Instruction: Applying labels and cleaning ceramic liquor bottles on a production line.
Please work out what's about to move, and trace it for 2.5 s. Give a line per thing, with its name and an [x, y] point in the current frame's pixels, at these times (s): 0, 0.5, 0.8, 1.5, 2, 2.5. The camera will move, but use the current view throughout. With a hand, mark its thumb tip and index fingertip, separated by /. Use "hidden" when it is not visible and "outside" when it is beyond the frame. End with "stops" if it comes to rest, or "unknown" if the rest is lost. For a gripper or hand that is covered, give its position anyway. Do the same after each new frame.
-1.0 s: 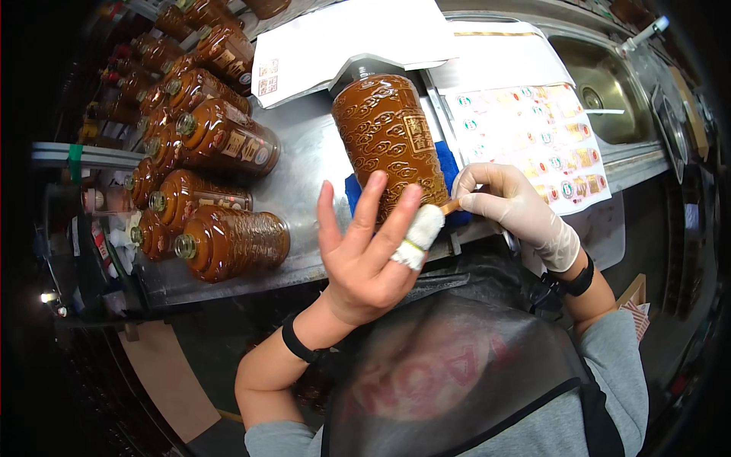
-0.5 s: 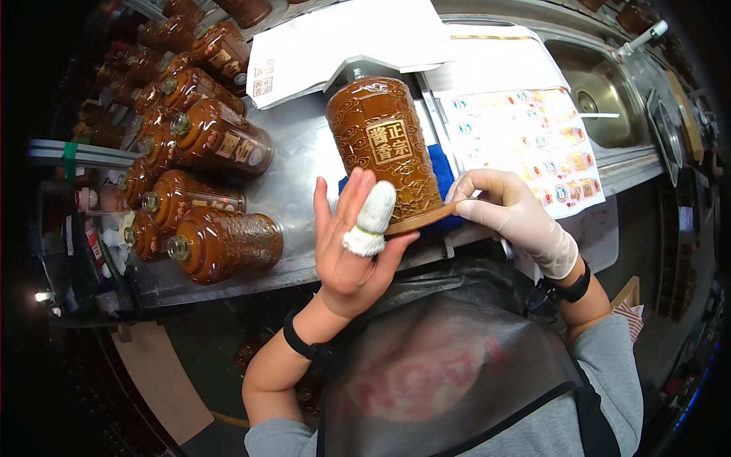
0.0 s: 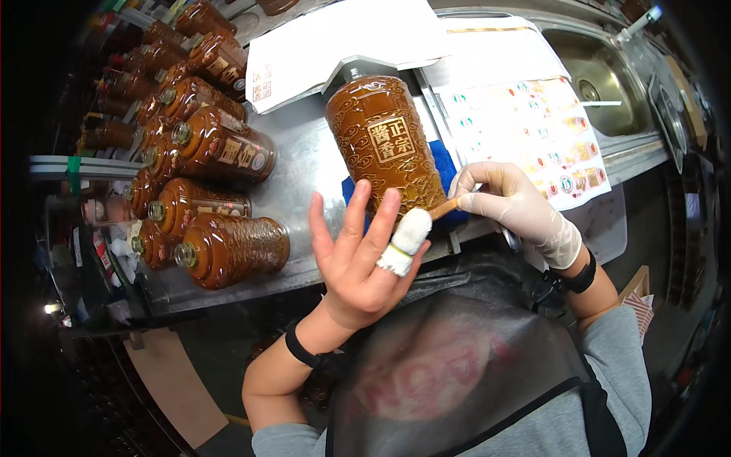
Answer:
thin gold label strip: [441, 210] [427, 215] [418, 220] [416, 219] [415, 218] [409, 220]
left hand: [412, 243]/[412, 217] [422, 222]/[399, 179] [390, 254]/[369, 222] [411, 241]/[417, 216] [393, 224]/[365, 181] [388, 259]/[361, 218]
right hand: [461, 202]/[460, 205] [463, 201]/[462, 204] [459, 201]/[460, 206] [440, 209]/[461, 207] [458, 201]/[452, 191] [421, 225]/[445, 186]

